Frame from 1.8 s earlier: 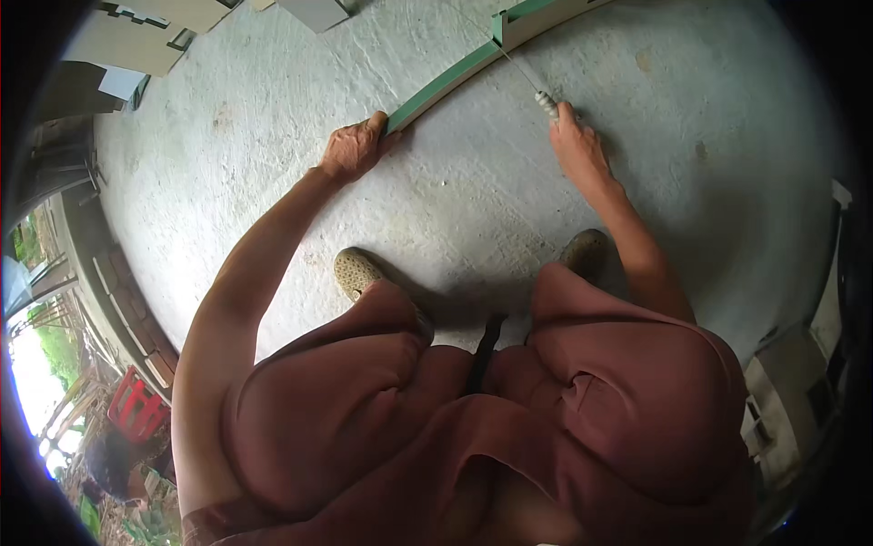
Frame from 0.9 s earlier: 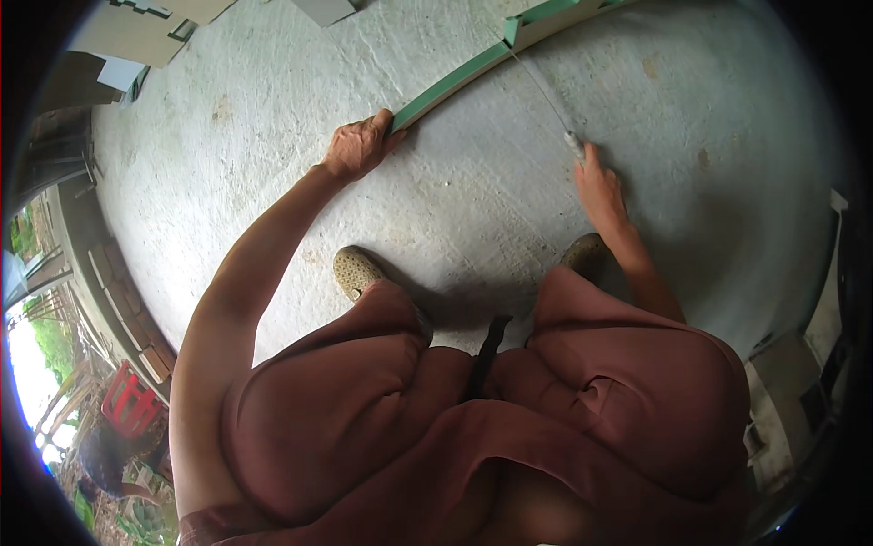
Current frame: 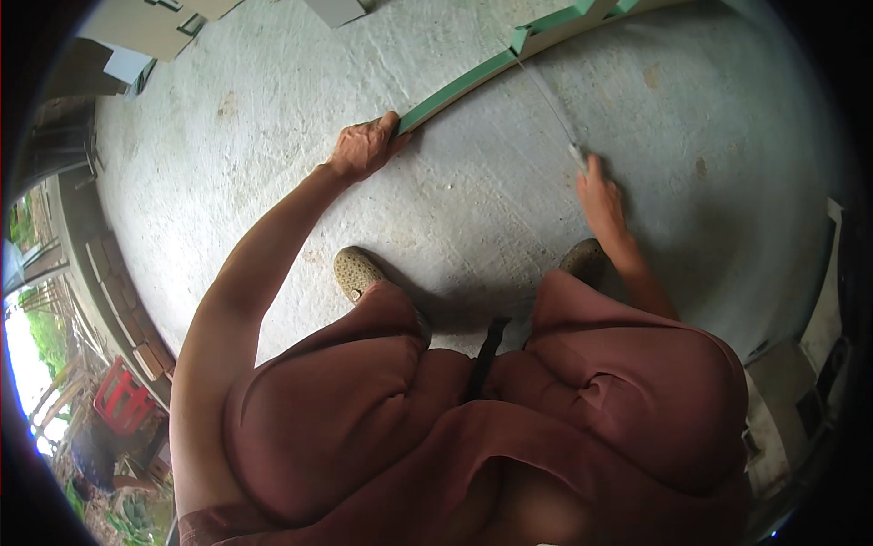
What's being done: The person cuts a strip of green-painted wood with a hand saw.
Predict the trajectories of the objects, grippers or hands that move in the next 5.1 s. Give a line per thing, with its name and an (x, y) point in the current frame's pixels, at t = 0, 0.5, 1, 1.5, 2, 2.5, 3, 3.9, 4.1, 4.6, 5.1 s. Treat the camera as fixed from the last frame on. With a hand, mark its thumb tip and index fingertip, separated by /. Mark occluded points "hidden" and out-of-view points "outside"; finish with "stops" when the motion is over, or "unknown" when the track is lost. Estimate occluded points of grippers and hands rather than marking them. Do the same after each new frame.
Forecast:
green notched wood strip: (503, 60) (501, 60) (497, 62) (492, 61) (495, 59) (498, 61) (496, 61) (507, 61) (497, 60) (498, 57) (480, 65)
hand saw with white wrapped handle: (562, 120) (551, 109) (541, 100) (534, 92) (528, 79) (530, 83) (535, 87) (562, 124) (535, 84) (537, 83) (516, 89)
right hand: (577, 174)/(585, 160) (569, 162)/(575, 147) (562, 153)/(572, 140) (559, 143)/(569, 132) (556, 132)/(565, 118) (557, 132)/(564, 120) (556, 136)/(564, 121) (576, 173)/(586, 161) (560, 138)/(569, 123) (562, 136)/(570, 124) (541, 142)/(549, 130)

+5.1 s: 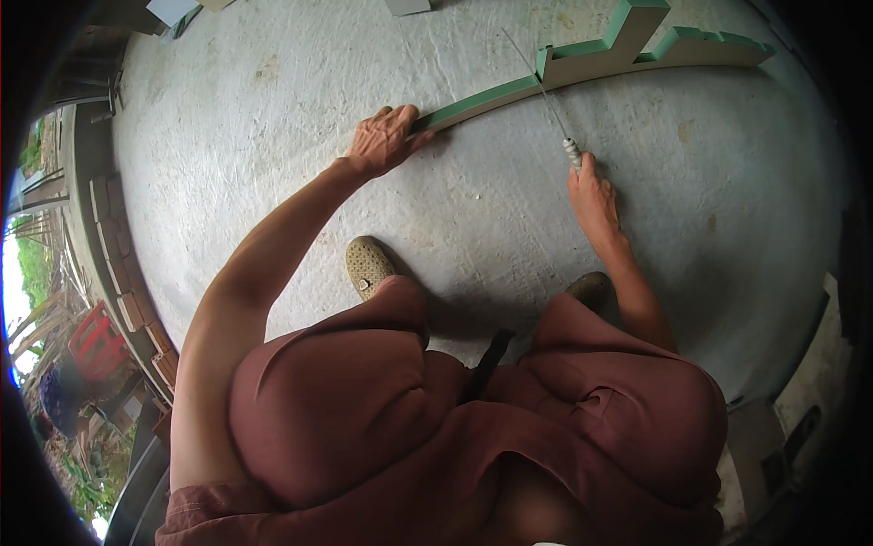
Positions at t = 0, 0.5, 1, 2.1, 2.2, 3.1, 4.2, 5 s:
green notched wood strip: (531, 87) (531, 88) (534, 97) (537, 96) (537, 97) (535, 96) (465, 94) (473, 94)
hand saw with white wrapped handle: (558, 117) (560, 121) (563, 143) (566, 139) (566, 139) (570, 136) (494, 138) (497, 116)
left hand: (428, 133)/(411, 120) (452, 129)/(432, 116) (442, 137)/(435, 128) (450, 135)/(441, 122) (450, 135)/(441, 123) (451, 134)/(445, 124) (444, 115)/(431, 99) (447, 110)/(438, 102)
right hand: (571, 173)/(581, 163) (571, 178)/(582, 170) (569, 201)/(580, 190) (576, 195)/(585, 186) (576, 194)/(585, 185) (591, 189)/(601, 178) (501, 197)/(517, 188) (502, 175)/(517, 165)

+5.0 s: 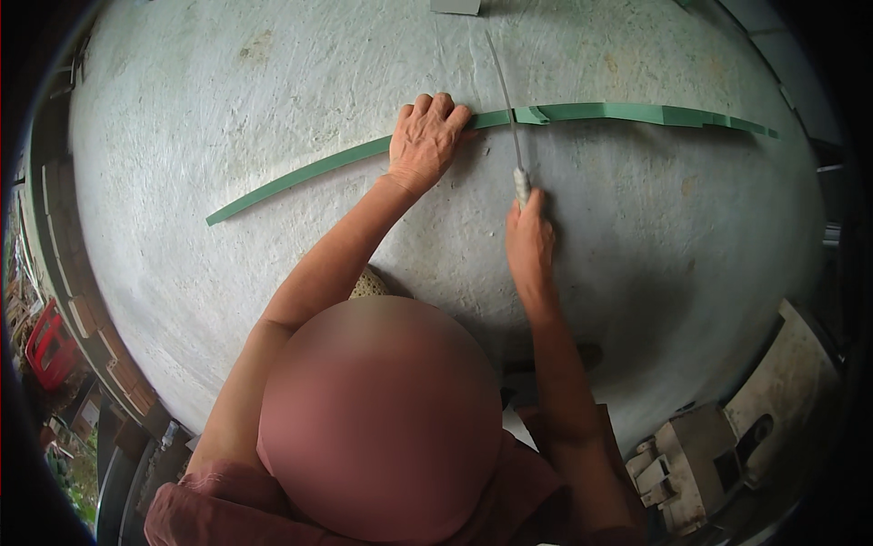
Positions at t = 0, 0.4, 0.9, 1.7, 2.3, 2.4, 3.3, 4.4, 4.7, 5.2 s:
green notched wood strip: (502, 117) (504, 112) (497, 119) (491, 118) (474, 104) (464, 106) (452, 102) (461, 104) stops
hand saw with white wrapped handle: (517, 142) (513, 112) (501, 122) (501, 150) (486, 97) (480, 99) (461, 89) (484, 148) (483, 106) (477, 107)
left hand: (469, 130)/(460, 118) (471, 128)/(463, 114) (466, 130)/(461, 119) (461, 129)/(458, 114) (457, 118)/(444, 97) (451, 118)/(438, 98) (439, 116)/(425, 97) (444, 117)/(433, 99) (452, 117)/(440, 99) (450, 120)/(441, 100)
right hand: (514, 206)/(529, 197) (518, 177)/(529, 172) (504, 179)/(519, 173) (503, 205)/(511, 200) (492, 155)/(497, 154) (477, 174)/(504, 149) (465, 163)/(486, 135) (488, 203)/(508, 183) (494, 176)/(510, 157) (482, 185)/(505, 162)

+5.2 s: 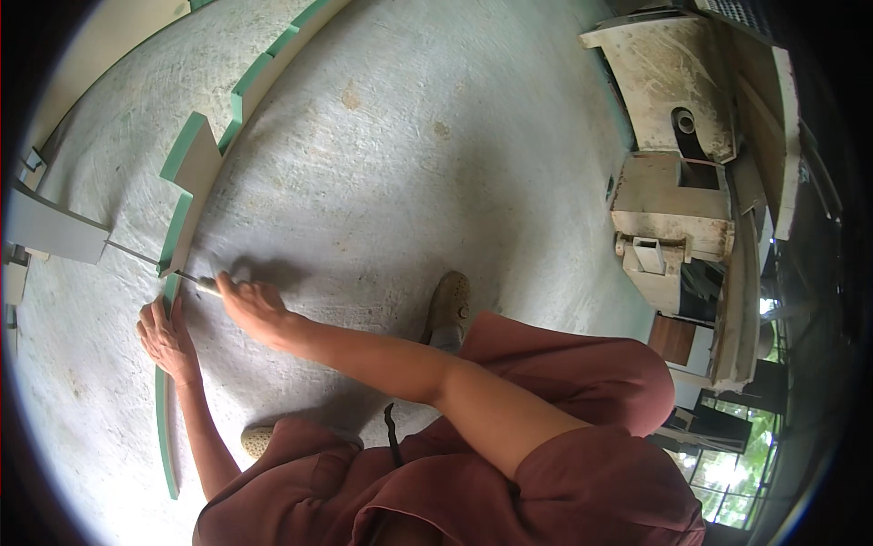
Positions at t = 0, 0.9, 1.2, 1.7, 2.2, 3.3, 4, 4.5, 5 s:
green notched wood strip: (173, 281) (177, 280) (175, 280) (177, 275) (172, 287) (182, 263) stops
hand saw with white wrapped handle: (177, 272) (203, 282) (222, 287) (227, 282) (232, 290) (209, 259) (217, 266) (240, 281) (251, 281)
right hand: (237, 303)/(229, 273) (256, 303)/(250, 281) (271, 312)/(266, 291) (281, 306)/(276, 283) (274, 309)/(283, 300) (255, 291)/(255, 272) (266, 302)/(264, 282) (280, 310)/(282, 294) (288, 313)/(289, 291)

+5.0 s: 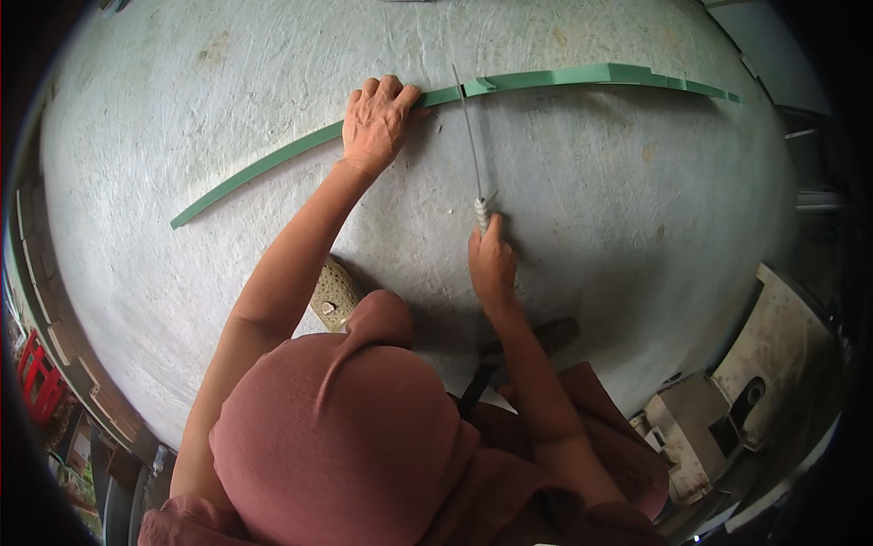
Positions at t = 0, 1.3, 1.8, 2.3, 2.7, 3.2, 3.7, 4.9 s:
hand saw with white wrapped handle: (476, 169) (474, 160) (479, 162) (477, 141) (477, 151) (473, 124) (470, 97) (476, 136)
right hand: (475, 221)/(491, 210) (476, 213)/(490, 205) (480, 213)/(492, 209) (478, 195)/(491, 187) (477, 204)/(488, 196) (477, 181)/(489, 171) (473, 165)/(487, 154) (479, 194)/(490, 189)

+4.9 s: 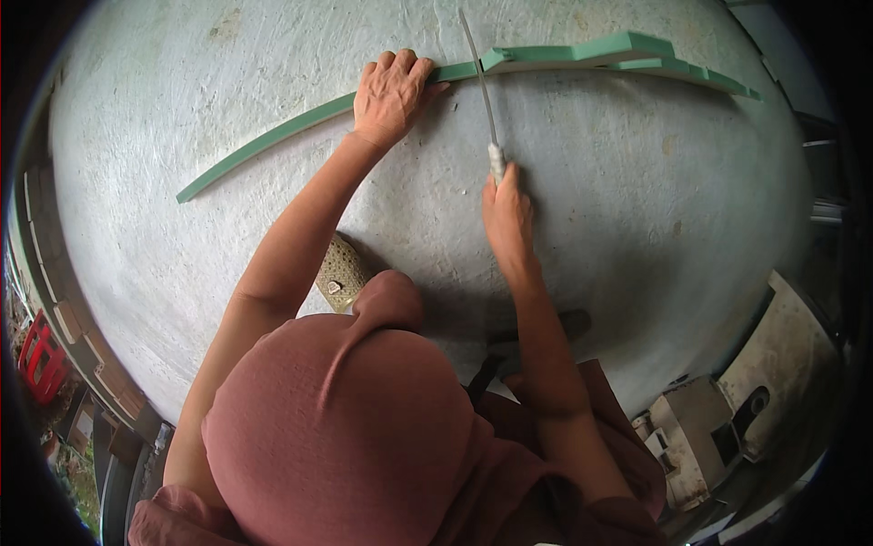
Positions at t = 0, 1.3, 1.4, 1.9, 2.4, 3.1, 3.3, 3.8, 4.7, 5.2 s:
hand saw with white wrapped handle: (490, 117) (489, 128) (487, 88) (483, 66) (481, 74) (487, 106) (481, 79) (484, 102) (482, 101) (487, 131)
right hand: (491, 176)/(503, 172) (490, 185)/(503, 181) (490, 156)/(503, 149) (487, 137)/(501, 131) (486, 143)/(500, 132) (490, 168)/(501, 162) (485, 146)/(497, 140) (484, 170)/(496, 163) (485, 166)/(498, 166) (485, 182)/(498, 175)

